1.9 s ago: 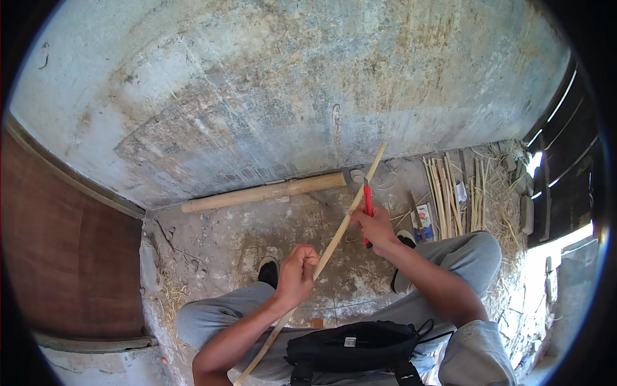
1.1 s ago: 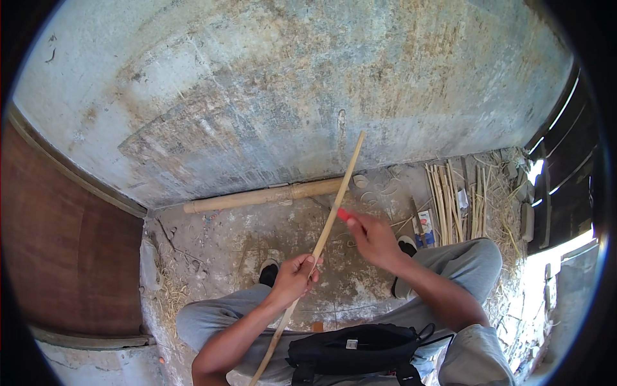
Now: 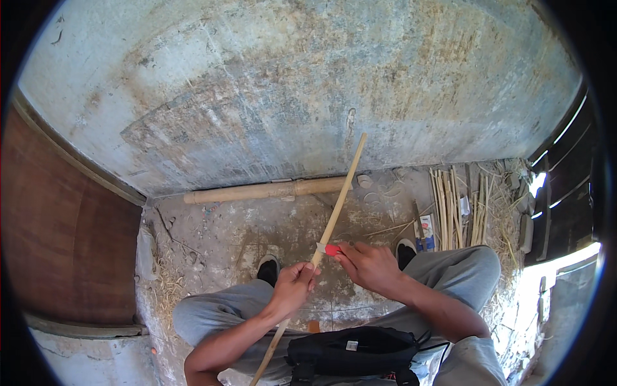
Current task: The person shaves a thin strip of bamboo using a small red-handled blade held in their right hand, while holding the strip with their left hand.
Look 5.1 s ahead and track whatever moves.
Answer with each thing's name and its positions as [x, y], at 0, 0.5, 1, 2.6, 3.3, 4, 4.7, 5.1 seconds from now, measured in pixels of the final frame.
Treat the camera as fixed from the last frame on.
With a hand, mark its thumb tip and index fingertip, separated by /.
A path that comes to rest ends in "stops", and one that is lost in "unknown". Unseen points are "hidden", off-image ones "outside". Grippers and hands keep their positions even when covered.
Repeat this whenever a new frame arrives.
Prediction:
red-handled utility knife: [342, 253] [344, 250] [346, 241] [351, 231] [402, 187] [354, 233] [355, 225] [385, 199]
left hand: [312, 265]/[318, 274] [311, 269]/[317, 278] [311, 270]/[316, 278] [312, 275]/[315, 286] [303, 294]/[307, 302] [303, 274]/[308, 279] [304, 282]/[308, 282] [301, 280]/[307, 283]
right hand: [339, 262]/[344, 248] [341, 259]/[345, 244] [344, 247]/[349, 240] [350, 233]/[354, 230] [399, 190]/[401, 190] [351, 237]/[354, 229] [357, 224]/[359, 218] [383, 199]/[384, 195]

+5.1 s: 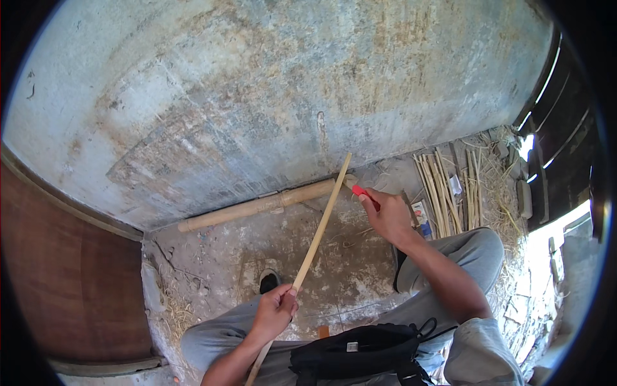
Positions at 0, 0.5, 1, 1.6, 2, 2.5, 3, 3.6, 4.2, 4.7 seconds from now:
red-handled utility knife: [365, 196] [330, 256] [330, 257] [327, 257] [326, 255] [337, 237] [325, 258] [330, 254] [328, 250] [324, 245]
left hand: [295, 289]/[302, 291] [302, 278]/[308, 278] [304, 277]/[310, 278] [303, 281]/[308, 281] [304, 280]/[307, 283] [299, 278]/[304, 279] [302, 275]/[308, 274] [303, 274]/[312, 276] [304, 274]/[311, 277] [299, 270]/[306, 273]
right hand: [363, 197]/[365, 192] [328, 259]/[328, 249] [328, 264]/[329, 252] [326, 264]/[328, 251] [326, 258]/[330, 245] [334, 240]/[336, 234] [323, 265]/[326, 253] [325, 262]/[330, 247] [323, 256]/[328, 245] [320, 251]/[326, 240]

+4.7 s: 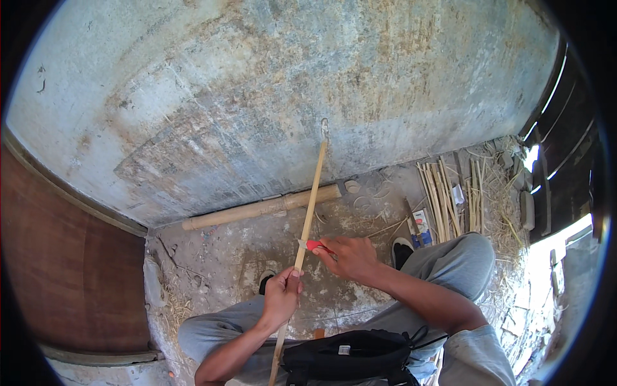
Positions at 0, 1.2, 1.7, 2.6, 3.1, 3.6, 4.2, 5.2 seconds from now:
thin bamboo strip: [299, 262] [301, 259] [301, 261] [312, 279] [294, 268] [312, 268] stops
red-handled utility knife: [322, 248] [325, 237] [330, 231] [362, 198] [362, 201] [350, 218] [345, 218] [343, 217]
left hand: [297, 272]/[304, 275] [297, 273]/[302, 276] [297, 277]/[302, 280] [299, 297]/[303, 300] [286, 284]/[295, 286] [306, 289]/[311, 288] [320, 277]/[313, 266] [314, 260]/[313, 259]
right hand: [318, 254]/[324, 243] [321, 241]/[326, 232] [324, 235]/[330, 228] [353, 198]/[361, 204] [359, 199]/[359, 209] [336, 228]/[338, 229] [332, 229]/[334, 229] [327, 226]/[330, 227]

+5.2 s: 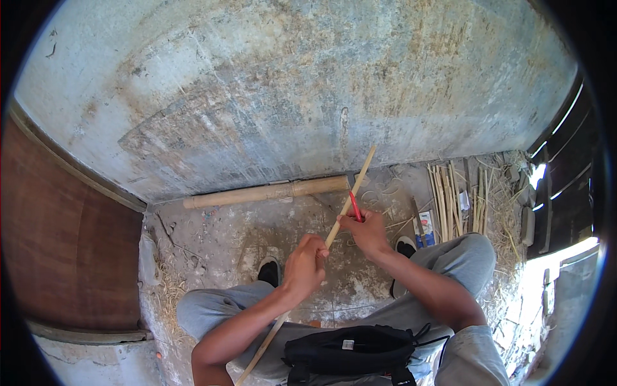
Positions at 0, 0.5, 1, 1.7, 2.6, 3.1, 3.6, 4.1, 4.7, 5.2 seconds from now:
thin bamboo strip: [319, 262] [318, 264] [316, 261] [313, 260] [309, 260] [309, 259] [307, 258] [306, 258] [314, 265] [313, 270]
red-handled utility knife: [356, 208] [357, 206] [350, 209] [346, 227] [342, 229] [341, 227] [338, 225] [338, 221] [367, 196] [380, 182]
left hand: [324, 250]/[323, 249] [317, 243]/[314, 233] [323, 249]/[328, 250] [310, 251]/[322, 257] [309, 257]/[314, 266] [309, 257]/[314, 267] [308, 256]/[313, 266] [308, 253]/[311, 261] [309, 272]/[314, 280] [309, 278]/[313, 285]
right hand: [339, 217]/[341, 218] [341, 215]/[342, 216] [339, 214]/[341, 215] [343, 232]/[349, 222] [339, 234]/[344, 224] [338, 232]/[342, 222] [335, 231]/[340, 221] [334, 227]/[340, 217] [364, 198]/[369, 194] [377, 183]/[381, 183]

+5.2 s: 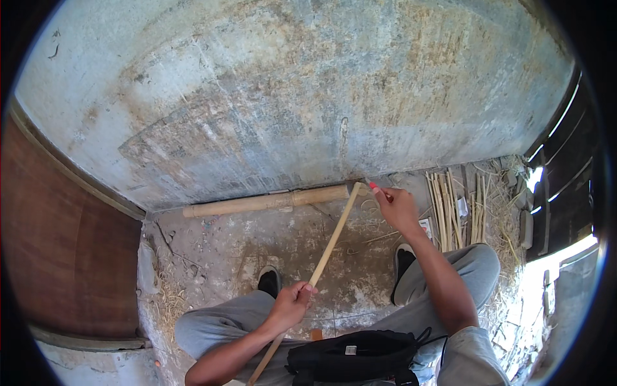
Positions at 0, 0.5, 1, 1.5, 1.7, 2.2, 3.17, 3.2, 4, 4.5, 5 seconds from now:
thin bamboo strip: [314, 279] [310, 273] [312, 267] [313, 266] [313, 266] [314, 266] [314, 275] [314, 275] [314, 280] [313, 283] [315, 278]
red-handled utility knife: [380, 192] [371, 250] [339, 357] [312, 379] [319, 376] [399, 265] [343, 253] [343, 253] [355, 230] [373, 208] [350, 250]
left hand: [311, 287]/[315, 294] [317, 283]/[316, 283] [317, 278]/[316, 278] [319, 280]/[317, 277] [318, 280]/[316, 279] [319, 278]/[316, 276] [319, 271]/[322, 276] [318, 271]/[322, 276] [315, 284]/[318, 289] [312, 290]/[315, 293] [316, 285]/[316, 286]
right hand: [377, 193]/[380, 193] [368, 225]/[351, 238] outside/[308, 337] outside/[303, 374] outside/[303, 373] [428, 268]/[373, 240] [340, 257]/[346, 251] [339, 258]/[345, 251] [349, 232]/[354, 228] [369, 206]/[373, 209] [344, 254]/[346, 247]

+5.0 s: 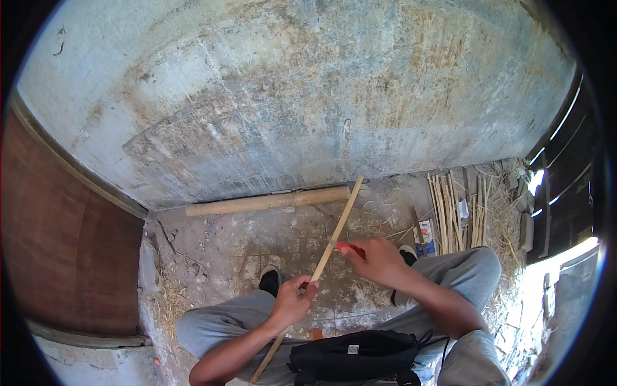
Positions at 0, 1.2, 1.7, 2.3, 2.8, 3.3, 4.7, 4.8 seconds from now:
red-handled utility knife: [351, 250] [505, 323] [496, 337] [363, 233] [349, 250] [349, 243] [347, 251] [347, 251]
right hand: [344, 253]/[347, 246] [528, 318]/outside [512, 341]/outside [358, 235]/[361, 223] [343, 253]/[346, 244] [343, 248]/[346, 239] [344, 254]/[346, 248] [343, 254]/[346, 248]

